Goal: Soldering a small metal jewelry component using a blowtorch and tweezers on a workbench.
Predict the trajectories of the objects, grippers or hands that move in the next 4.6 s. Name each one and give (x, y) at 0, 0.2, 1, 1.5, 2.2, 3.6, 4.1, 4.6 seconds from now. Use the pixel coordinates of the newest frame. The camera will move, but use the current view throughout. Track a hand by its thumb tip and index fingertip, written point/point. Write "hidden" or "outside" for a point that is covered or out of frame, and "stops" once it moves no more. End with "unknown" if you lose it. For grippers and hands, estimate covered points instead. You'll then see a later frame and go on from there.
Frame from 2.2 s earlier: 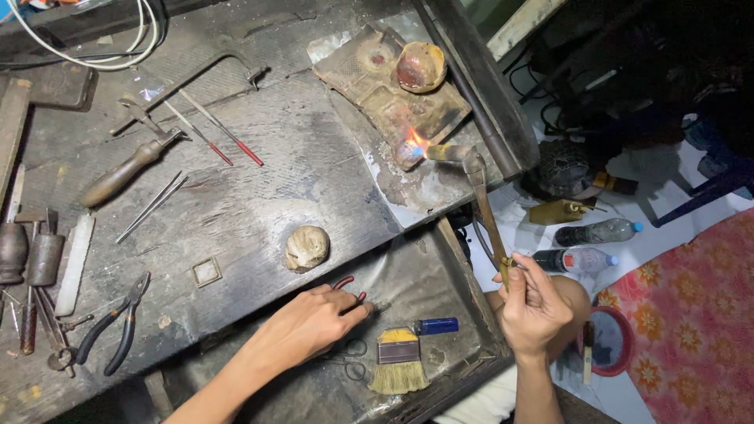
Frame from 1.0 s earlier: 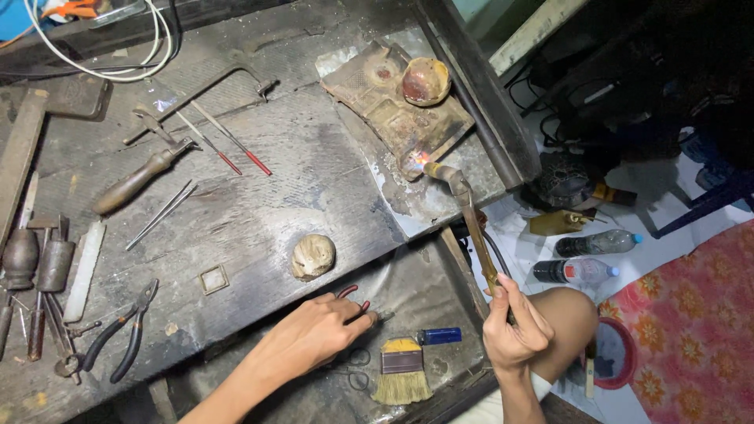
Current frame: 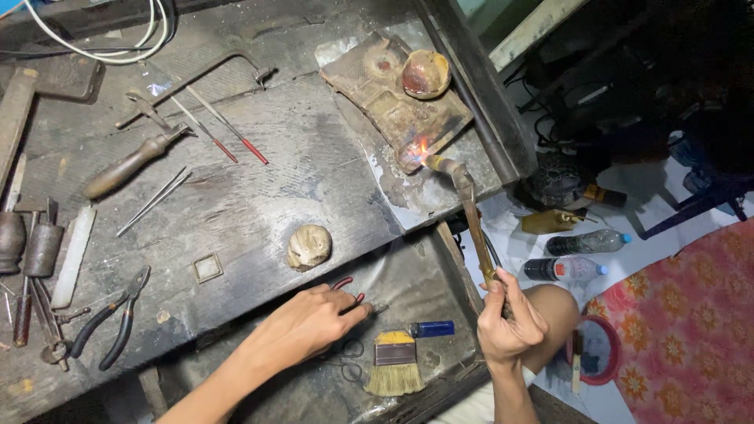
brass gas blowtorch: (475, 227) (475, 229) (473, 230) (474, 227) (475, 225) (492, 215) stops
right hand: (501, 280)/(501, 271) (501, 279)/(499, 271) (500, 279)/(500, 271) (500, 278)/(501, 270) (502, 277)/(502, 267) (514, 267)/(517, 254) stops

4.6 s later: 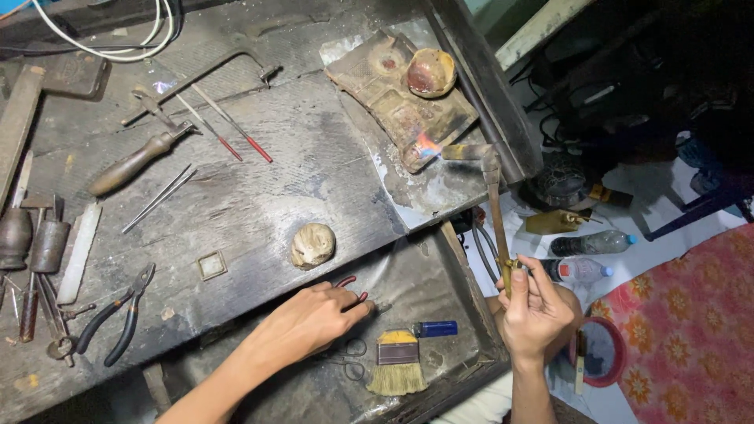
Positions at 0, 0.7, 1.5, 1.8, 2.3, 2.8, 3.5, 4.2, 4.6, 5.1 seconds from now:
brass gas blowtorch: (497, 219) (499, 221) (498, 219) (496, 219) (497, 221) (492, 224) (486, 224) (481, 227) stops
right hand: (518, 271)/(523, 258) (519, 271)/(522, 259) (518, 270)/(520, 259) (517, 271)/(521, 259) (518, 272)/(522, 262) (514, 275)/(520, 262) (505, 278)/(513, 267) (501, 281)/(505, 271) stops

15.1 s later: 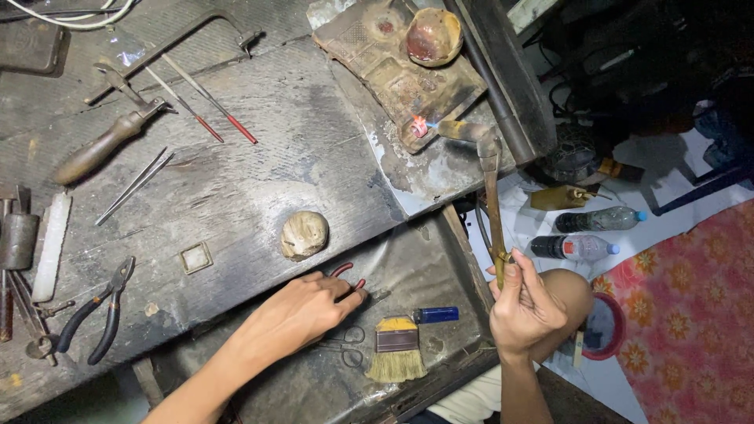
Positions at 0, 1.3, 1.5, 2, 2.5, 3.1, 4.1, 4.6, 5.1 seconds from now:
right hand: (514, 263)/(517, 254) (532, 252)/(532, 243) (531, 253)/(532, 246) (528, 261)/(527, 253) stops

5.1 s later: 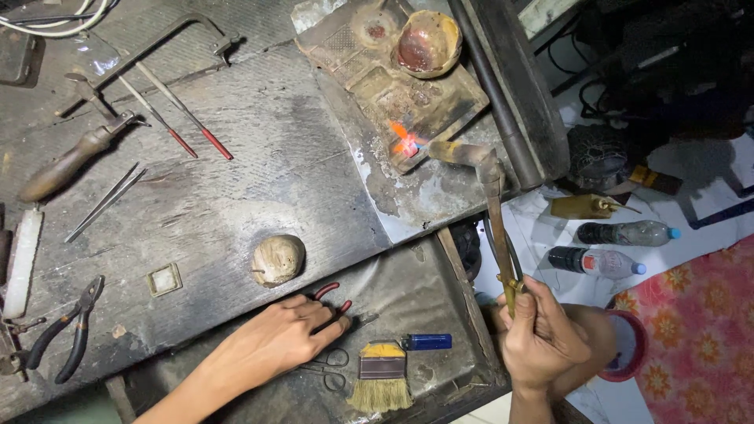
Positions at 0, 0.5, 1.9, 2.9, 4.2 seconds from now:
brass gas blowtorch: (498, 234) (502, 236) (505, 232) (518, 208) (519, 28)
left hand: (322, 334)/(347, 319) (323, 335)/(347, 320) (322, 336)/(345, 320) (321, 336)/(345, 320) (336, 370)/(340, 365)
right hand: (528, 289)/(528, 279) (531, 291)/(529, 283) (529, 301)/(528, 285) (534, 270)/(532, 263) (205, 192)/(161, 182)

